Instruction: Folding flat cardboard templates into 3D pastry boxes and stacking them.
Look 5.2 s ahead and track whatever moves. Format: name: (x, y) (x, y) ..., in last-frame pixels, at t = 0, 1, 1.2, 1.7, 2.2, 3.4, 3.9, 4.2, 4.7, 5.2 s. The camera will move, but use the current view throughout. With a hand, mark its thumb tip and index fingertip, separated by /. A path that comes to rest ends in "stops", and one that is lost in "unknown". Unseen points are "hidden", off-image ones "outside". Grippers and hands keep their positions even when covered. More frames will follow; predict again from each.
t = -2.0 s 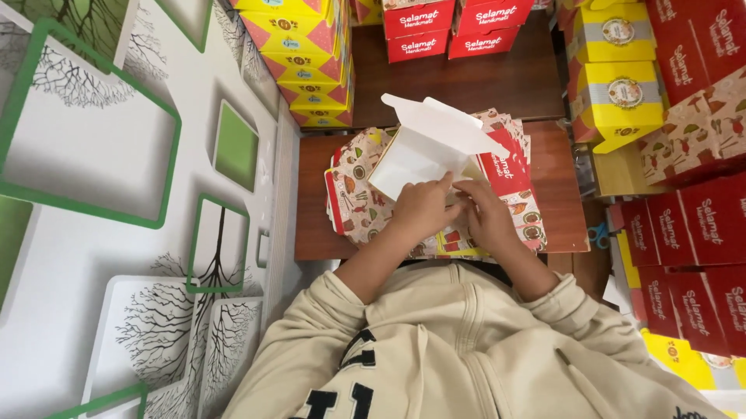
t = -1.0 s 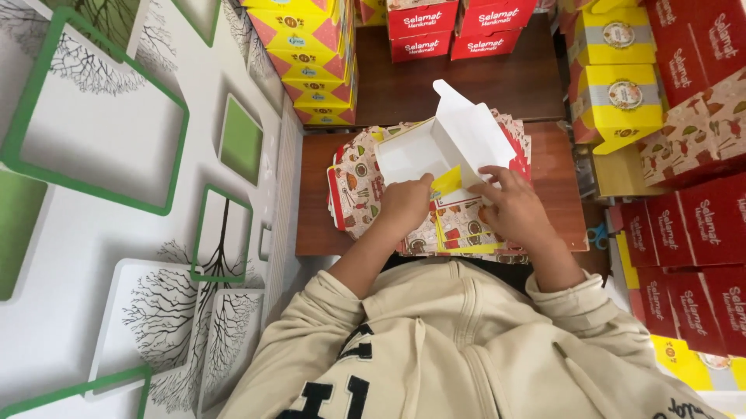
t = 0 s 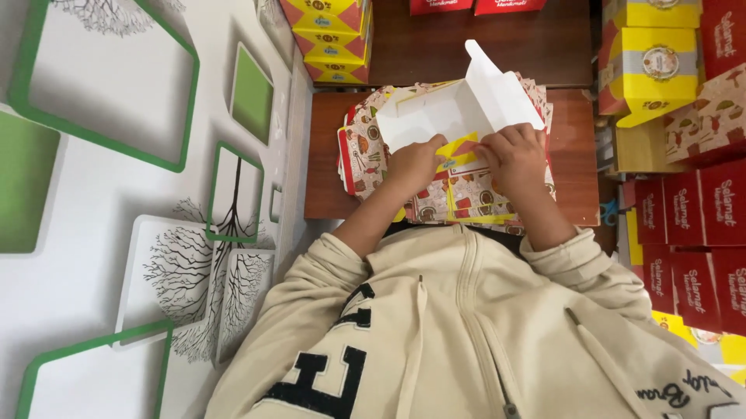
yellow pastry box: (452, 119) (452, 116) (447, 120) (454, 117) (462, 112) (467, 103) (470, 103) (466, 103) (456, 113) (454, 115)
left hand: (440, 158)/(443, 148) (427, 154)/(427, 153) (406, 163)/(410, 159) (434, 156)/(431, 155) (451, 159)/(450, 153) (422, 119)/(416, 104) (430, 124)/(433, 105) (440, 118)/(429, 99) (429, 126)/(413, 102) (414, 122)/(410, 109)
right hand: (476, 144)/(484, 144) (465, 147)/(470, 142) (463, 144)/(466, 145) (464, 152)/(465, 155) (463, 160)/(459, 160) (503, 126)/(495, 112) (500, 126)/(491, 117) (497, 126)/(488, 117) (495, 133)/(495, 101) (490, 128)/(492, 114)

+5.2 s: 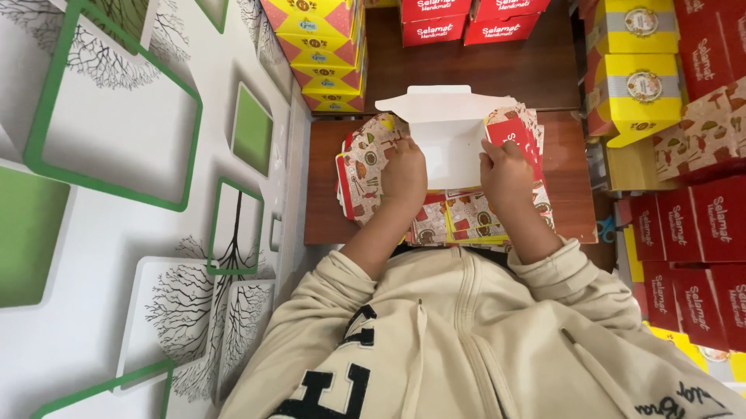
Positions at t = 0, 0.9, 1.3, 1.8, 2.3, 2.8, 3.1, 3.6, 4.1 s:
yellow pastry box: (449, 145) (452, 138) (458, 154) stops
left hand: (410, 154)/(406, 141) (395, 125)/(392, 119) (413, 163)/(416, 129) (417, 167)/(415, 134) (431, 176)/(413, 140) (426, 177)/(416, 138) (428, 177)/(417, 136) (424, 179)/(416, 142) (420, 177)/(417, 158)
right hand: (484, 157)/(485, 144) (521, 116)/(524, 109) (493, 162)/(503, 131) (483, 173)/(494, 140) (476, 175)/(492, 140) (474, 176)/(492, 142) (475, 176)/(493, 142) (477, 178)/(491, 143) (486, 183)/(494, 161)

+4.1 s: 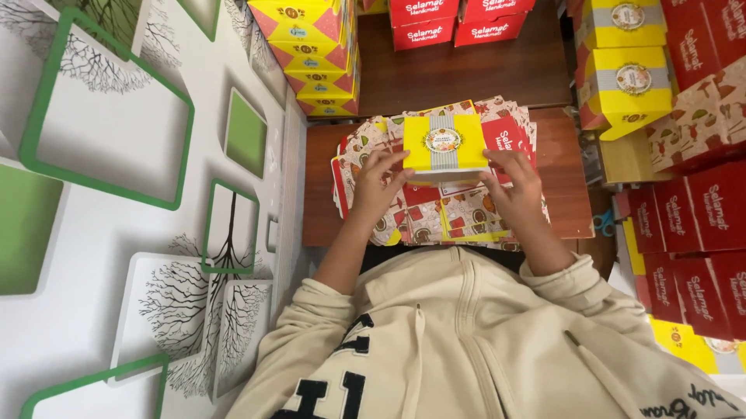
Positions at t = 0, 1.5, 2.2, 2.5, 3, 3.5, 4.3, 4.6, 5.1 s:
yellow pastry box: (444, 148) (428, 10) outside outside stops
red food-patterned box template: (455, 191) (455, 191) (455, 191) (455, 191) (457, 158) (464, 158) (460, 162) (446, 154) (448, 150)
left hand: (412, 172)/(408, 153) (395, 171)/(387, 150) (393, 169)/(386, 148) (393, 171)/(375, 148) (397, 186)/(362, 153) (391, 179)/(360, 149) (346, 156)/(340, 152) (356, 154)/(326, 131) (450, 192)/(442, 152)
right hand: (477, 174)/(485, 153) (485, 26)/(475, 28) outside (459, 72)/(466, 58) (512, 183)/(540, 163) (530, 172)/(545, 170) (573, 140)/(582, 131) (561, 143)/(547, 128) (459, 176)/(460, 150)

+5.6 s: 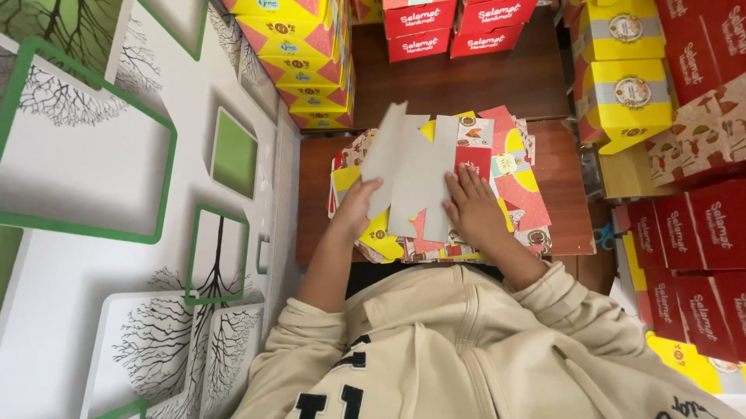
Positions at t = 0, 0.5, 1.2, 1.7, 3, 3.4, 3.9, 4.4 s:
left hand: (387, 178)/(370, 171) (429, 201)/(417, 195) (419, 197)/(400, 168) (348, 197)/(326, 157) (430, 225)/(437, 200) (429, 186)/(430, 187) (433, 199)/(432, 188) (421, 225)/(426, 182)
right hand: (446, 202)/(447, 178) (458, 185)/(450, 171) (433, 179)/(449, 151) (458, 193)/(444, 188) (496, 199)/(522, 187) (517, 197)/(514, 198) (484, 191)/(478, 191) (480, 188)/(473, 185)

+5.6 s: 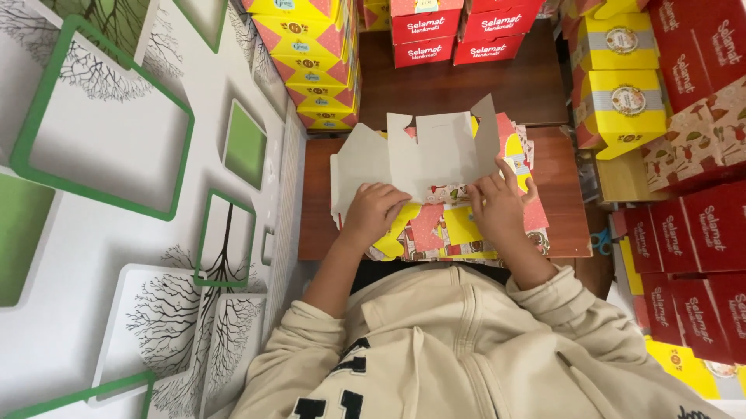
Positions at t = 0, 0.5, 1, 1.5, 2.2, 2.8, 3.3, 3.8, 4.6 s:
red food-patterned box template: (425, 159) (434, 154) (434, 153) (435, 152) (450, 175) (455, 154) (460, 150) (465, 146) (458, 153)
left hand: (402, 202)/(409, 199) (443, 193)/(441, 191) (446, 195)/(449, 190) (432, 198)/(433, 199) (399, 155)/(405, 134) (455, 236)/(458, 183) (444, 222)/(453, 191) (432, 188)/(439, 181) (413, 183)/(414, 176)
right hand: (471, 186)/(472, 191) (469, 188)/(469, 193) (469, 187)/(468, 191) (499, 180)/(501, 164) (514, 177)/(506, 173) (487, 189)/(494, 175) (502, 186)/(488, 177) (503, 188)/(494, 185) (487, 195)/(477, 194)

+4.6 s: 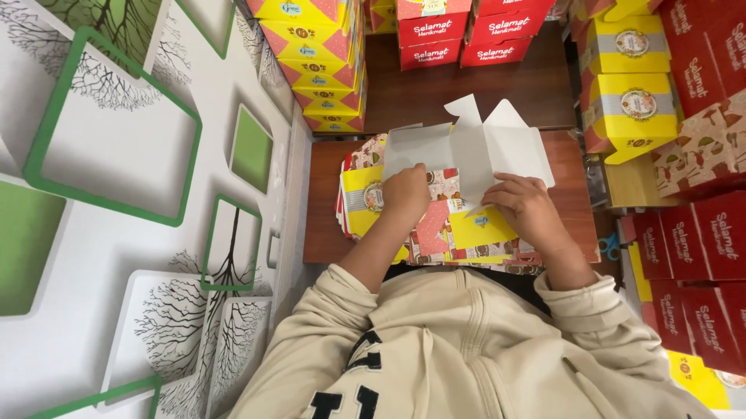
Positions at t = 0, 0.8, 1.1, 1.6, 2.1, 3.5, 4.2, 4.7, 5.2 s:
left hand: (420, 187)/(421, 180) (442, 204)/(454, 188) (443, 205)/(456, 190) (449, 200)/(454, 193) (431, 204)/(437, 182) (437, 191)/(441, 192) (440, 198)/(454, 171) (427, 174)/(425, 144) (421, 176)/(421, 163)
right hand: (495, 200)/(485, 199) (472, 194)/(470, 193) (474, 195)/(471, 193) (466, 195)/(462, 198) (466, 196)/(462, 196) (463, 193)/(457, 195) (461, 197)/(456, 188) (489, 197)/(476, 195) (513, 183)/(507, 173)

